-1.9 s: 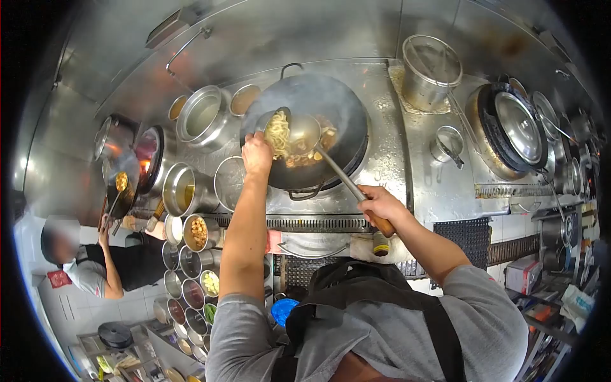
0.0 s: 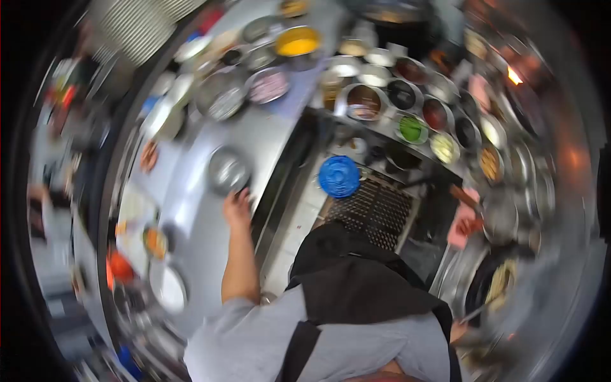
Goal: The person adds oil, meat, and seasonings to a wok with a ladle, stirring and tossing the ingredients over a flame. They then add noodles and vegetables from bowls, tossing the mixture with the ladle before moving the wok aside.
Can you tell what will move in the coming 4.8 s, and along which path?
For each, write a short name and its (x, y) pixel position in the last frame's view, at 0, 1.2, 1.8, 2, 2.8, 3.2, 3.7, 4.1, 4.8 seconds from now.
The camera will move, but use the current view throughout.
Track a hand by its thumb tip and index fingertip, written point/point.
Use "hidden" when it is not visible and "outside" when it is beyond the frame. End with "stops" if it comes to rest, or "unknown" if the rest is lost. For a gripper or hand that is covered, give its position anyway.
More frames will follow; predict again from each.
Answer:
long steel ladle with wooden handle: (480, 310) (500, 330) (482, 318) (476, 334) (489, 316) (486, 321) (487, 324) (485, 336) (458, 357)
reddish cloth: (467, 226) (467, 227) (490, 253) (488, 276) (494, 269) (489, 269) (484, 266) (495, 270) (493, 270)
thick yellow noodles: (501, 284) (501, 284) (505, 290) (504, 289) (501, 289) (512, 293) (516, 294) (510, 289) (502, 290)
left hand: (231, 192)/(234, 191) (464, 232)/(466, 222) (491, 256)/(493, 255) (494, 281)/(490, 283) (495, 276)/(495, 278) (492, 274)/(490, 274) (485, 274)/(488, 274) (495, 276)/(495, 280) (494, 277)/(492, 278)
right hand: (457, 317)/(463, 316) (467, 341)/(473, 342) (439, 354)/(453, 350) (428, 352)/(440, 354) (453, 344)/(461, 344) (443, 356)/(453, 354) (445, 352)/(456, 352) (445, 358)/(453, 359) (430, 354)/(429, 355)

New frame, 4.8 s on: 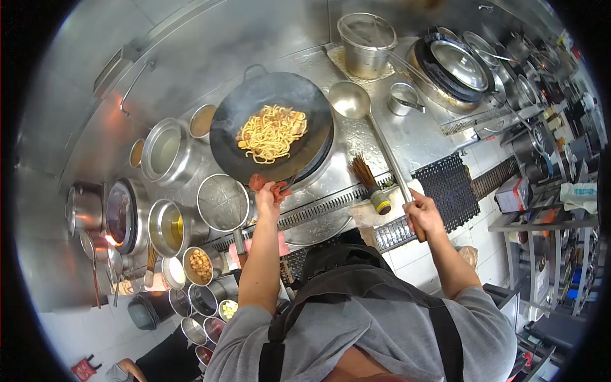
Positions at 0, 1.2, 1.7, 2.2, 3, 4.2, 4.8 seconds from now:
long steel ladle with wooden handle: (384, 145) (374, 161) hidden hidden hidden (379, 164) (379, 164)
small steel bowl: hidden hidden outside outside outside (255, 97) (255, 86)
reddish cloth: (268, 186) (256, 248) stops
chopped cabbage and carrot: hidden hidden outside outside outside (270, 119) (271, 125)
left hand: (273, 182)/(275, 178) (266, 253)/(249, 256) outside outside outside (265, 128)/(259, 115) (261, 123)/(257, 112)
right hand: (406, 207)/(405, 191) (369, 179)/(363, 174) (323, 267)/(317, 266) (312, 332)/(307, 332) (324, 352)/(321, 347) (282, 98)/(283, 97) (282, 86)/(285, 85)

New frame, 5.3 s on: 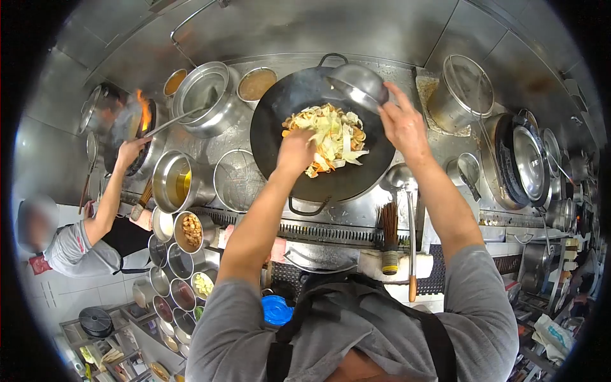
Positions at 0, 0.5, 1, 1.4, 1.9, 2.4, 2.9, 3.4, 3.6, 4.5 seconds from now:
small steel bowl: (359, 87) (368, 138) (279, 355) outside outside outside outside stops
left hand: (312, 140)/(315, 132) (273, 271)/(270, 265) (268, 348)/(267, 349) outside outside outside outside (399, 370)/(395, 368) (430, 354)/(430, 352) (516, 289)/(516, 286)
right hand: (384, 111)/(389, 113) (398, 155)/(404, 160) (295, 327)/(303, 324) (324, 324)/(322, 319) (290, 349)/(289, 346) (314, 319)/(312, 315) (316, 367)/(313, 365) (355, 285)/(353, 284) (374, 269)/(372, 266) outside

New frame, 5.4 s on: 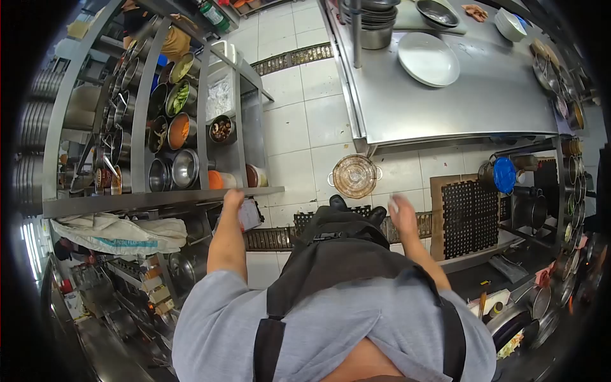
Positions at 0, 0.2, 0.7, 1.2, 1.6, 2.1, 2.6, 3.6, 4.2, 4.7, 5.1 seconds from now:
steel pot covered with plastic wrap: (354, 177) (354, 177) (354, 177) (354, 177) (354, 177) (354, 177) (354, 177) (398, 196) (414, 194) (418, 162) (419, 152)
left hand: (243, 195)/(243, 196) (301, 164)/(299, 158) (331, 179)/(330, 174) (332, 180)/(333, 178) (309, 158)/(309, 159) (323, 168)/(322, 168) (354, 197)/(355, 195) (412, 173)/(415, 170) (408, 175)/(410, 173) (399, 154)/(401, 149) (396, 146)/(396, 145)
right hand: (390, 208)/(392, 201) (416, 263)/(420, 258) (421, 256)/(421, 256) (414, 255)/(417, 254) (406, 237)/(408, 235) (403, 255)/(407, 254) (376, 303)/(378, 303) (355, 276)/(350, 276) (365, 279)/(361, 279) (353, 279)/(351, 279) (353, 280)/(350, 280)

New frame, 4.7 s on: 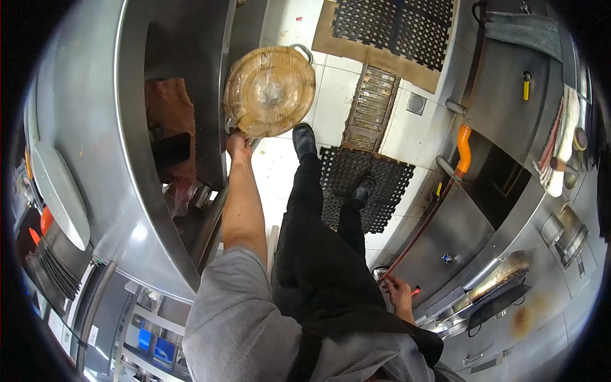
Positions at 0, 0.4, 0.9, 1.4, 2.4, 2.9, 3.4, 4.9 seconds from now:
steel pot covered with plastic wrap: (269, 92) (253, 88) (237, 103) (237, 103) hidden hidden hidden hidden
left hand: (245, 132)/(239, 123) (234, 132)/(233, 127) (293, 202)/(291, 194) (276, 261)/(282, 255) outside outside outside outside
right hand: (388, 282)/(388, 278) (387, 284)/(387, 280) (391, 288)/(392, 281) (397, 298)/(402, 288) (272, 361)/(274, 351) outside outside (159, 375)/(169, 378)

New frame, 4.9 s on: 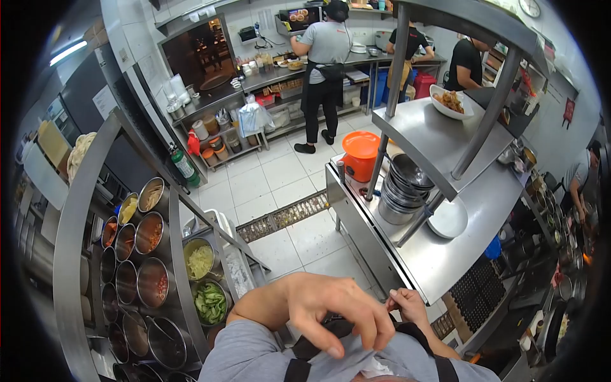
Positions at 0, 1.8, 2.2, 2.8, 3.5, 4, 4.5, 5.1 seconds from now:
left hand: (345, 349)/(365, 347) (339, 293)/(355, 293) (305, 335)/(307, 329) (308, 315)/(303, 313) (301, 323)/(299, 325) (305, 318)/(304, 318) stops
right hand: (393, 291)/(393, 303) (414, 301)/(420, 289) stops

